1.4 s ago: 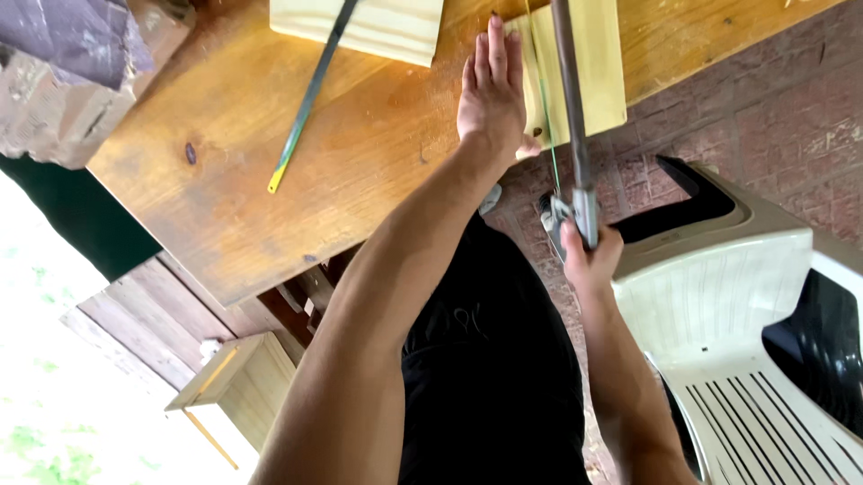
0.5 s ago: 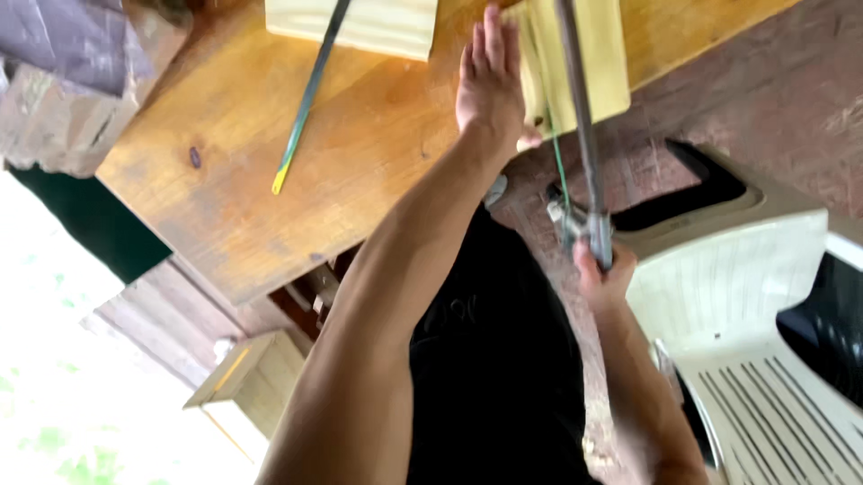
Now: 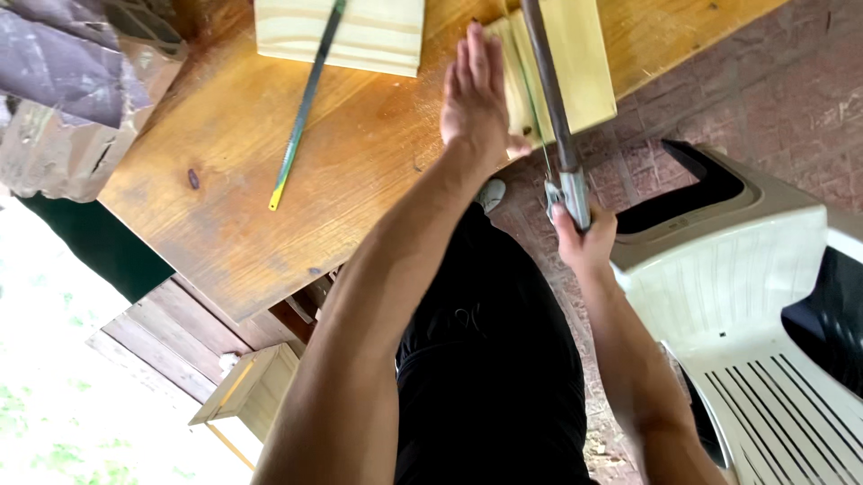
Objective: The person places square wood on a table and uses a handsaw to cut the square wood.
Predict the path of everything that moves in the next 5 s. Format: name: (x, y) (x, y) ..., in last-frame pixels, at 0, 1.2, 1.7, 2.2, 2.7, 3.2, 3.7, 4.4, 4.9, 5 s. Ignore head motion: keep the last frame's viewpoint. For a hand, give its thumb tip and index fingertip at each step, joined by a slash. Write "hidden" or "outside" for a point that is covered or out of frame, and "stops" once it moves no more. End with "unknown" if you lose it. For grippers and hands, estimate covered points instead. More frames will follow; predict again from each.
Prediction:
metal hacksaw with green and yellow blade: (554, 97) (559, 102) (576, 135) (573, 129) (566, 110) (571, 126) (577, 138) (561, 102) (572, 140) (568, 131)
right hand: (564, 220)/(569, 233) (563, 210)/(563, 228) (572, 235)/(571, 246) (566, 233)/(567, 247) (566, 215)/(566, 234) (569, 231)/(572, 250) (572, 239)/(584, 248) (564, 221)/(565, 244) (572, 234)/(571, 249) (572, 236)/(576, 247)

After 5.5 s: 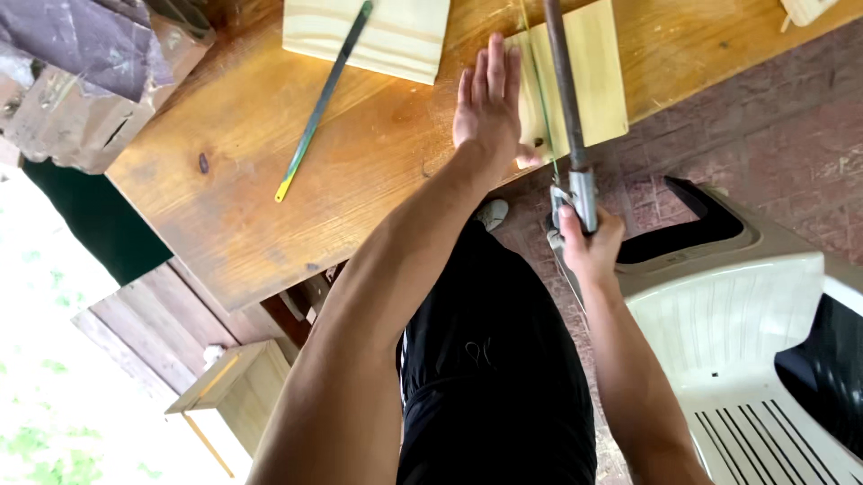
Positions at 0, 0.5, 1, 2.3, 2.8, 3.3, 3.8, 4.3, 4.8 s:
metal hacksaw with green and yellow blade: (569, 100) (586, 163) (574, 98) (577, 101) (592, 129) (590, 156) (585, 111) (588, 128) (588, 142)
right hand: (566, 214)/(568, 233) (579, 253)/(585, 274) (568, 209)/(568, 229) (571, 214)/(570, 239) (583, 240)/(581, 263) (583, 244)/(587, 265) (576, 221)/(574, 240) (580, 237)/(576, 253) (578, 242)/(575, 266)

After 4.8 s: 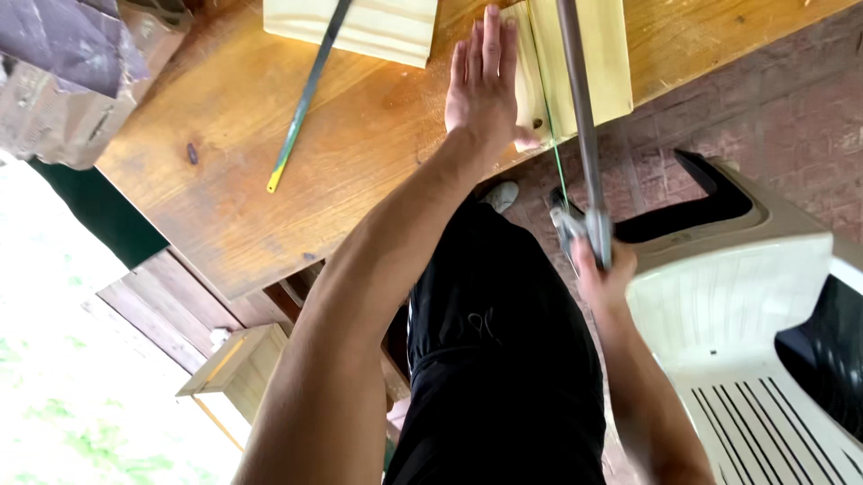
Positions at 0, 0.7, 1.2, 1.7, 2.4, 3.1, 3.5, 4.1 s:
metal hacksaw with green and yellow blade: (587, 135) (582, 135) (574, 98) (574, 95) (575, 150) (580, 136) (584, 152) (576, 124)
left hand: (535, 155)/(507, 32) (539, 153)/(512, 33) (514, 85)/(497, 73) (510, 56)/(480, 32) (516, 53)/(477, 20) (516, 51)/(480, 16) (519, 54)/(484, 20) (519, 58)/(488, 23)
right hand: (574, 238)/(571, 261) (575, 236)/(571, 255) (556, 210)/(559, 235) (561, 210)/(567, 240) (577, 250)/(570, 277) (574, 241)/(572, 270) (575, 251)/(574, 283) (567, 222)/(560, 253)

